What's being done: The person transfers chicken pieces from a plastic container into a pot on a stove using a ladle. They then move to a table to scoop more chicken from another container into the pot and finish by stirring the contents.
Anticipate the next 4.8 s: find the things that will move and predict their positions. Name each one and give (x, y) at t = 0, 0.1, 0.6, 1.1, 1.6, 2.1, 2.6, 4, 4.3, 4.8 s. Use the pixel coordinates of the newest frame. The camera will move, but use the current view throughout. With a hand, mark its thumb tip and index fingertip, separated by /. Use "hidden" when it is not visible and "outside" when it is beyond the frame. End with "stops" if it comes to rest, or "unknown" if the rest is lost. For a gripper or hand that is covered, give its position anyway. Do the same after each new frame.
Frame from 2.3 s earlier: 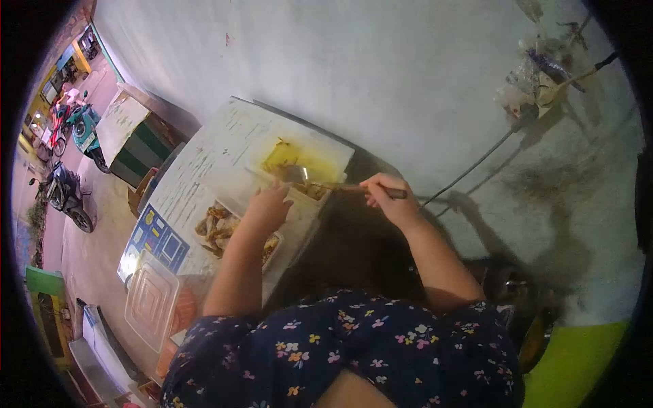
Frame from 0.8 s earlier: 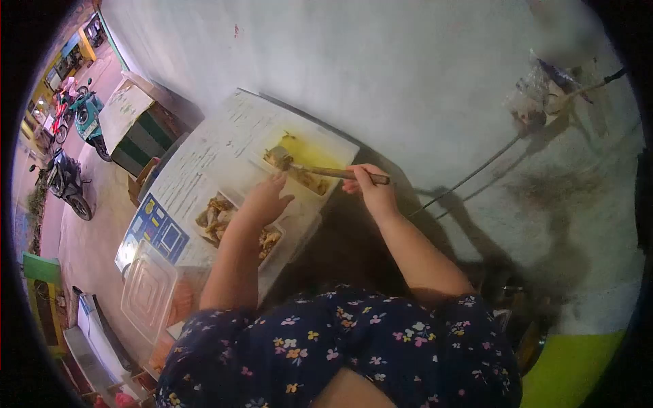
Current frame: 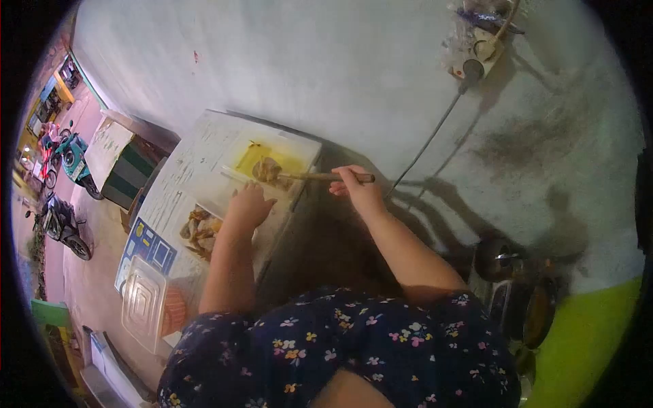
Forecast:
metal ladle with wooden handle: (314, 176) (320, 174) (431, 202) (538, 302) (547, 354) (553, 345) (548, 316) (299, 156) (303, 162) (292, 168)
scoop of marinated chicken pieces: (266, 169) (272, 166) (370, 178) (528, 269) (554, 332) hidden hidden hidden hidden hidden
scoop of marinated chicken pieces: (283, 183) (283, 183) (283, 183) (283, 183) (283, 183) (283, 183) (283, 183) (283, 183) (273, 183) (246, 163)
left hand: (274, 201)/(256, 187) (278, 199)/(263, 184) (348, 179)/(345, 173) (491, 249)/(493, 240) (524, 311)/(529, 302) (521, 308)/(526, 297) (507, 278)/(512, 266) (268, 197)/(250, 181) (270, 199)/(253, 187) (270, 200)/(256, 189)
right hand: (342, 167)/(334, 171) (351, 167)/(343, 171) (473, 203)/(459, 203) (558, 317)/(550, 313) (549, 368)/(547, 364) (545, 355)/(548, 353) (558, 336)/(553, 332) (309, 165)/(308, 158) (317, 141)/(318, 152) (324, 158)/(318, 164)

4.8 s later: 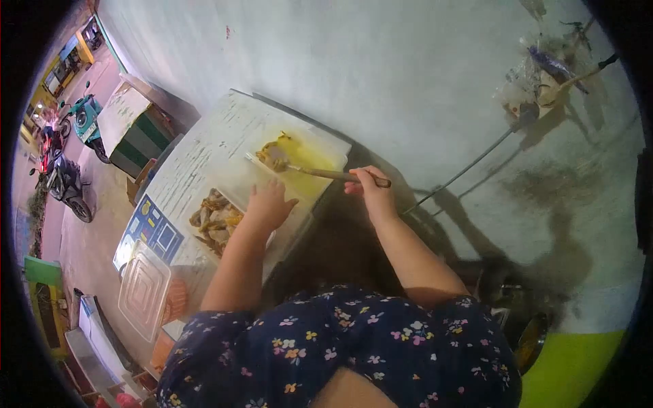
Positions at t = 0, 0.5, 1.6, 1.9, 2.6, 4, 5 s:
metal ladle with wooden handle: (324, 173) (363, 170) (535, 345) (530, 376) (535, 372) (359, 181) (344, 162)
scoop of marinated chicken pieces: (270, 156) (286, 149) (529, 301) (536, 343) hidden hidden hidden
left hand: (294, 201)/(279, 186) (302, 200)/(282, 183) (488, 303)/(492, 285) (501, 332)/(504, 318) (496, 335)/(505, 319) (302, 207)/(286, 175) (304, 206)/(290, 176)
right hand: (361, 168)/(352, 173) (404, 168)/(394, 171) (544, 368)/(540, 364) (531, 393)/(529, 389) (528, 388)/(530, 384) (385, 177)/(380, 178) (378, 157)/(369, 162)

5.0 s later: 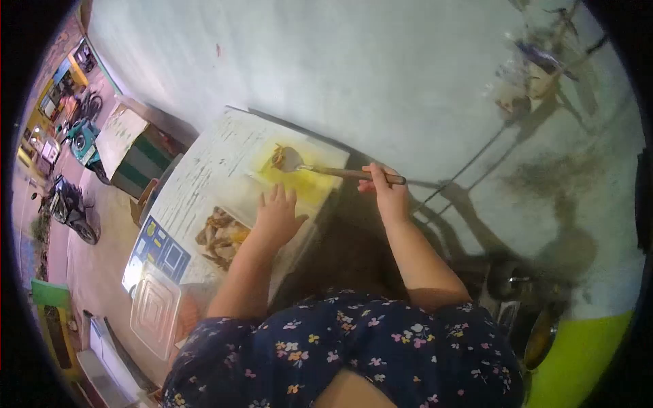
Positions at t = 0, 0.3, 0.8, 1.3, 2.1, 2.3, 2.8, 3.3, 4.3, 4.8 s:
metal ladle with wooden handle: (342, 172) (417, 195) (541, 302) (547, 370) (536, 363) (539, 357) (548, 356) (553, 355) (546, 354) (539, 359)
small marinated chicken piece: (279, 157) (344, 162) (533, 263) (557, 349) hidden hidden hidden hidden hidden hidden
left hand: (306, 217)/(290, 189) (354, 229)/(343, 197) (477, 290)/(483, 264) (515, 339)/(525, 324) (537, 305)/(546, 295) (539, 300)/(546, 290) (548, 302)/(553, 295) (546, 301)/(552, 294) stops
right hand: (375, 164)/(366, 170) (463, 196)/(448, 198) (559, 321)/(552, 316) (543, 382)/(546, 381) (533, 374)/(531, 374) (535, 370)/(534, 368) (539, 367)/(541, 367) (541, 366)/(547, 364) (535, 362)/(541, 360) (534, 365)/(536, 365)

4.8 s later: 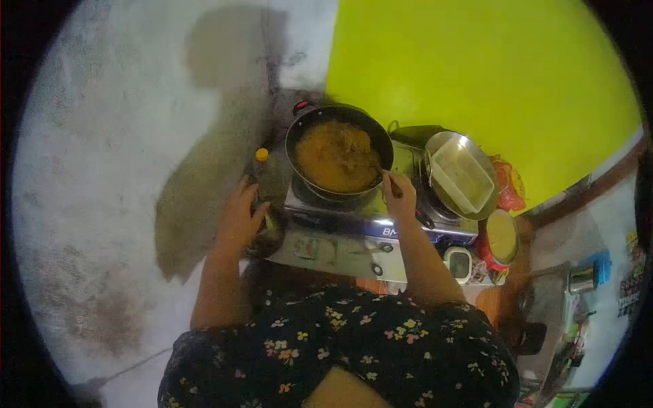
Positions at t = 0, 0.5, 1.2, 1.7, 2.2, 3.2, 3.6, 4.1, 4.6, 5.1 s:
metal ladle with wooden handle: (377, 168) (372, 171) (386, 171) (375, 164) (379, 163) (393, 155) (375, 160) (380, 150) (376, 159) (361, 158)
left hand: (264, 205)/(254, 187) (261, 207)/(250, 188) (263, 204)/(251, 185) (270, 200)/(261, 181) (264, 201)/(253, 181) (263, 208)/(253, 189) (265, 187)/(252, 165) (269, 165)/(263, 154) (269, 169)/(265, 158) (266, 169)/(262, 155)
right hand: (386, 179)/(387, 174) (391, 177)/(388, 173) (403, 181)/(399, 180) (394, 182)/(391, 177) (388, 181)/(388, 171) (407, 169)/(406, 166) (390, 160)/(387, 162) (398, 168)/(396, 159) (391, 178)/(390, 168) (378, 171)/(377, 162)

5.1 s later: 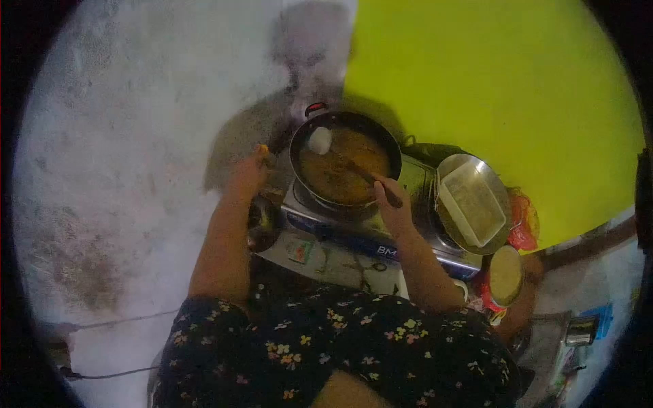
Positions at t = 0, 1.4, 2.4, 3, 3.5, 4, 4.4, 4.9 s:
metal ladle with wooden handle: (358, 169) (377, 179) (400, 174) (393, 173) (402, 166) (403, 167) (397, 167) (399, 176)
right hand: (374, 186)/(375, 177) (393, 200)/(392, 188) (409, 200)/(410, 185) (400, 200)/(402, 184) (411, 189)/(413, 178) (416, 187)/(416, 178) (412, 190)/(412, 178) (409, 192)/(410, 184)

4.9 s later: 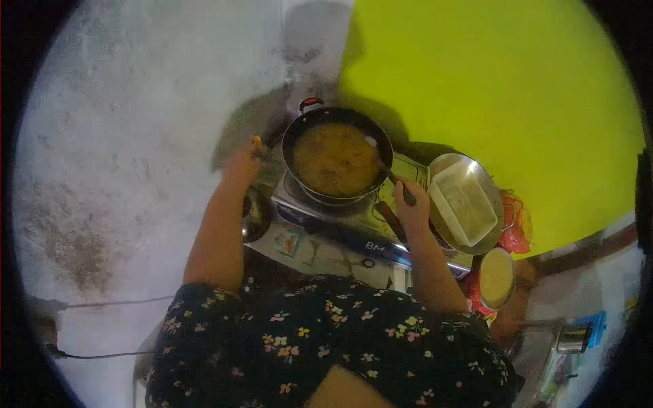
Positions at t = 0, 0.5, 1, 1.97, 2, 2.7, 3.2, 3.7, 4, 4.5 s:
metal ladle with wooden handle: (388, 171) (372, 167) (368, 168) (362, 177) (364, 176) (338, 157) (376, 157) (373, 162) (381, 163) (385, 167)
right hand: (397, 187)/(399, 180) (390, 173)/(385, 170) (378, 192)/(378, 177) (374, 196)/(374, 186) (375, 195)/(375, 184) (349, 185)/(342, 166) (390, 180)/(385, 167) (387, 184)/(384, 171) (402, 181)/(399, 173) (409, 183)/(407, 174)

